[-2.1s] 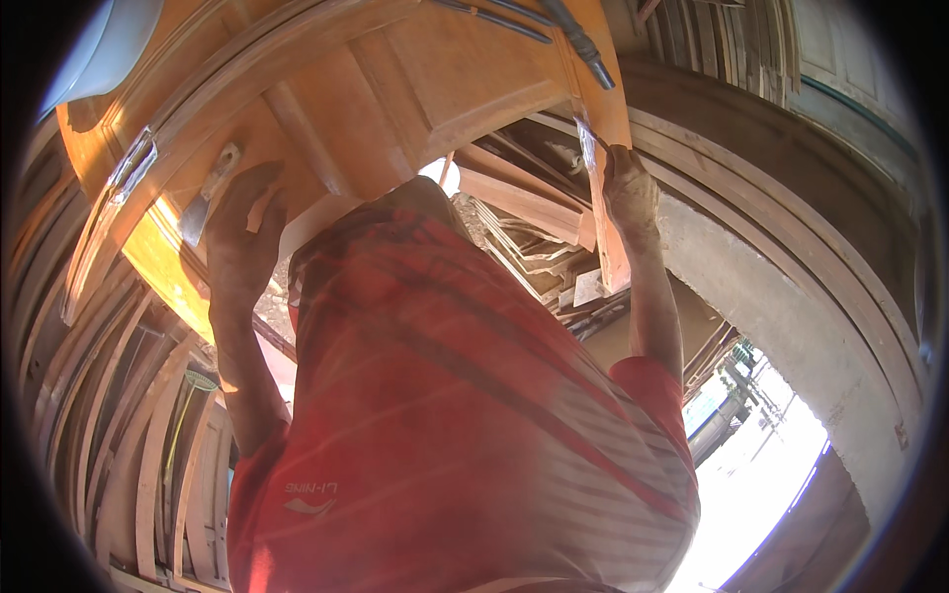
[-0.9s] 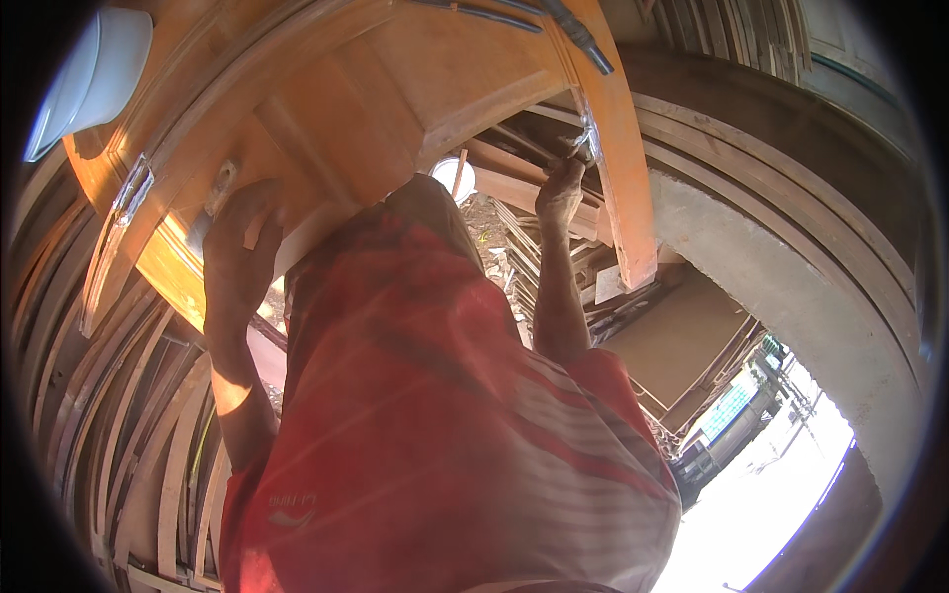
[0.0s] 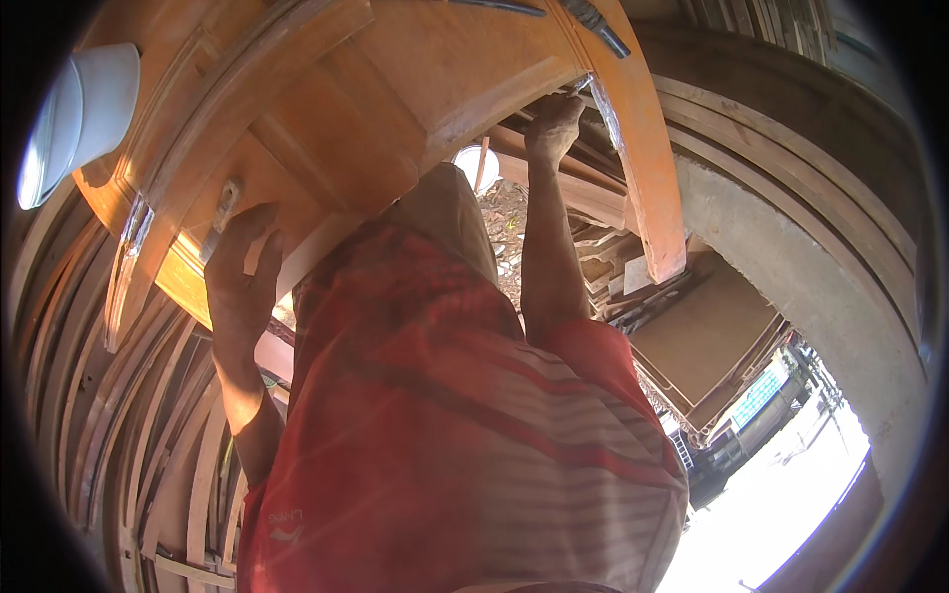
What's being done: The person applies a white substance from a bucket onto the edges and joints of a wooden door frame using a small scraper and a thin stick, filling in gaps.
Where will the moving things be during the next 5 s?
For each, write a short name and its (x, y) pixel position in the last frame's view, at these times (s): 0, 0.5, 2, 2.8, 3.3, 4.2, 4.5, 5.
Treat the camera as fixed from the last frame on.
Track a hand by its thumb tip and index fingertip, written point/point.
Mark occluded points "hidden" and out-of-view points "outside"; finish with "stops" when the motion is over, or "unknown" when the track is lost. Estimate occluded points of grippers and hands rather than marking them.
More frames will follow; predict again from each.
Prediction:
thin glue-tipped applicator stick: (572, 90) (595, 142) (630, 122) (617, 122) (611, 134) (636, 159) stops
left hand: (275, 236)/(271, 207) (275, 230)/(274, 202) (276, 217)/(271, 192) (277, 204)/(275, 177) (274, 202)/(272, 172) (275, 201)/(271, 179) (266, 206)/(263, 183) (266, 207)/(260, 188)
right hand: (554, 97)/(559, 105) (580, 150)/(582, 149) (641, 144)/(640, 140) (617, 140)/(625, 143) (607, 150)/(614, 157) (645, 173)/(656, 182) stops

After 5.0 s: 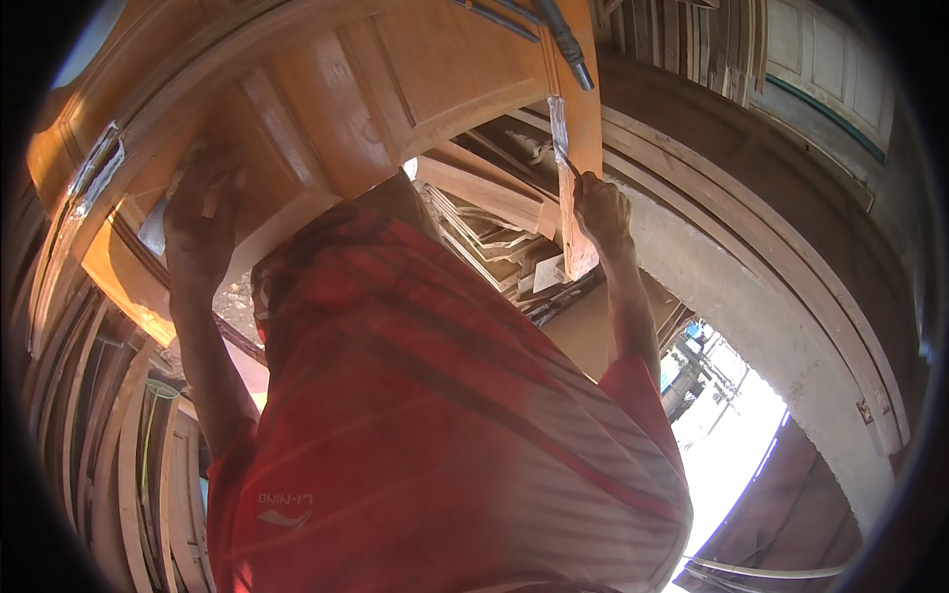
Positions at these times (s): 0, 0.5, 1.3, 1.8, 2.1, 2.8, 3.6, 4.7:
thin glue-tipped applicator stick: (572, 169) (565, 176) (552, 164) (553, 170) (552, 171) (564, 196) (586, 180) (583, 167)
left hand: (233, 178)/(230, 154) (238, 174)/(235, 149) (242, 160)/(244, 136) (244, 159)/(244, 136) (252, 157)/(254, 134) (237, 161)/(244, 133) (240, 168)/(246, 143) (242, 175)/(242, 152)
right hand: (578, 181)/(586, 189) (567, 190)/(573, 199) (554, 183)/(554, 170) (548, 189)/(553, 170) (547, 185)/(550, 181) (562, 208)/(567, 216) (593, 194)/(600, 202) (591, 176)/(603, 182)

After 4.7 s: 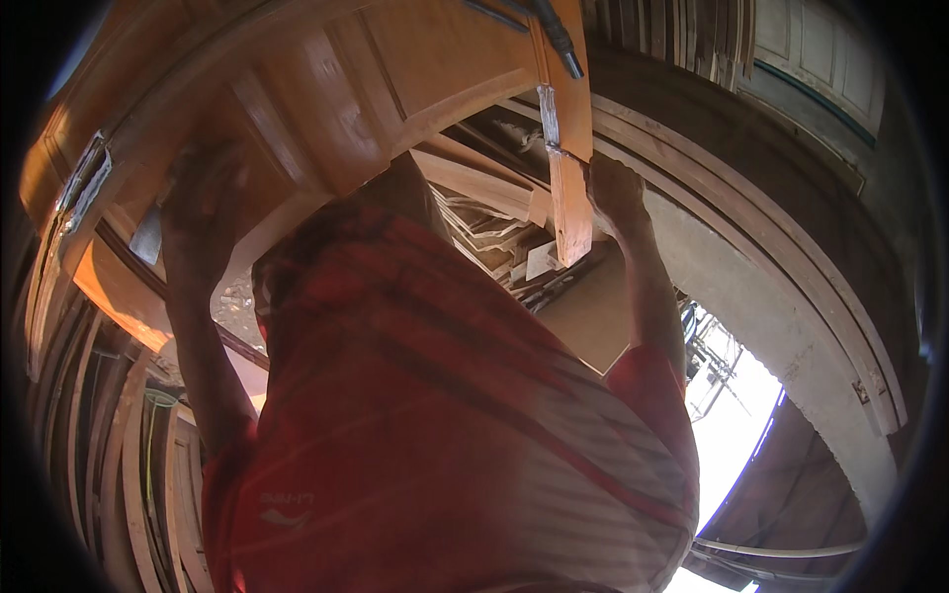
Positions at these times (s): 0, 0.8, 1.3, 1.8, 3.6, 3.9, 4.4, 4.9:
thin glue-tipped applicator stick: (574, 157) (570, 157) (349, 235) (268, 327) (334, 167) (338, 147) (330, 145) (364, 211)
left hand: (234, 178)/(233, 154) (320, 287)/(311, 271) (239, 396)/(222, 401) (226, 372)/(220, 356) (230, 379)/(224, 359) (232, 379)/(220, 362) (227, 376)/(216, 359) (224, 365)/(211, 353)
right hand: (582, 166)/(595, 172) (580, 164)/(592, 165) (386, 241)/(382, 236) (292, 340)/(293, 329) (329, 189)/(333, 171) (325, 154)/(334, 141) (317, 162)/(324, 147) (376, 242)/(375, 221)

